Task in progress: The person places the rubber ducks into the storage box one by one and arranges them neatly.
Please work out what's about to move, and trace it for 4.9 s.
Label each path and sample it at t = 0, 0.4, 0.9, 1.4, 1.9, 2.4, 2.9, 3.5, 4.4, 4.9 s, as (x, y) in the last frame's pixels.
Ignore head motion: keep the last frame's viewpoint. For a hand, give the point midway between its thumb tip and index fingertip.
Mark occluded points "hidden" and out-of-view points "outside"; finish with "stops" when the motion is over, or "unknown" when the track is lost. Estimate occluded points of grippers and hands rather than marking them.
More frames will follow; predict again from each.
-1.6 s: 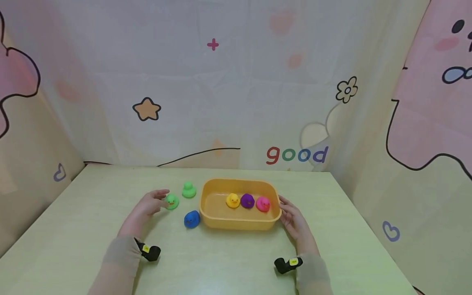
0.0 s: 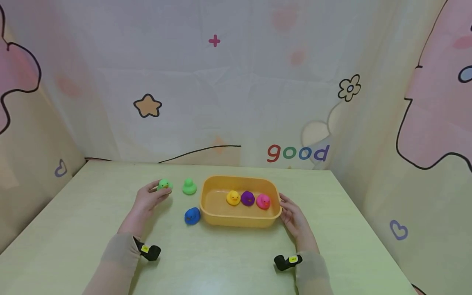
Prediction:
green rubber duck: (164, 186) (167, 190) (177, 185) (205, 181) (237, 191) (258, 200) (263, 206) (264, 212) stops
left hand: (174, 182) (176, 186) (187, 182) (211, 177) (241, 187) (260, 197) (266, 202) (266, 208) (259, 204) (231, 196)

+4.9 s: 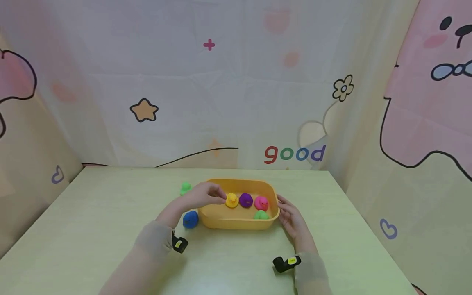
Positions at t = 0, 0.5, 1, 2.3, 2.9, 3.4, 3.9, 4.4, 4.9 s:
blue rubber duck: (190, 220) (190, 220) (190, 220) (183, 214) (173, 201) (173, 202) (175, 200) (177, 196) (193, 187)
left hand: (229, 197) (201, 196) (194, 207) (193, 208) (182, 196) (182, 196) (183, 195) (184, 191) (200, 183)

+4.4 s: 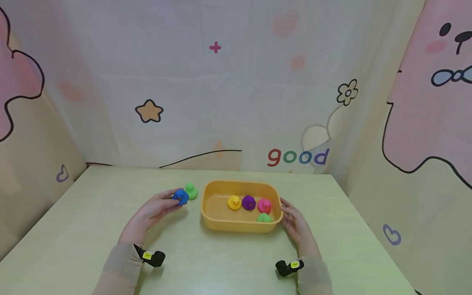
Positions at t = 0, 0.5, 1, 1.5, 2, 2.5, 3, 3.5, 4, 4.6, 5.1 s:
blue rubber duck: (181, 197) (197, 188) (223, 195) (239, 203) (250, 212) (253, 217) (251, 217) stops
left hand: (188, 192) (203, 184) (226, 190) (242, 199) (254, 208) (256, 214) (254, 212) (237, 192) (205, 175) (199, 179) (198, 185)

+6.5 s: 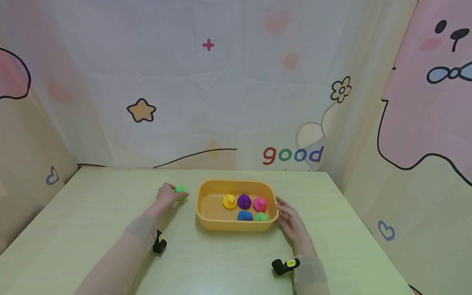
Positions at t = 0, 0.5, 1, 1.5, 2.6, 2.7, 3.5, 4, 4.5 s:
green rubber duck: (181, 192) (180, 193) (180, 193) (179, 192) (176, 188) (175, 189) (201, 180) (222, 193) (230, 207)
left hand: (187, 188) (186, 184) (188, 189) (186, 187) (184, 185) (184, 184) (206, 178) (225, 189) (233, 203)

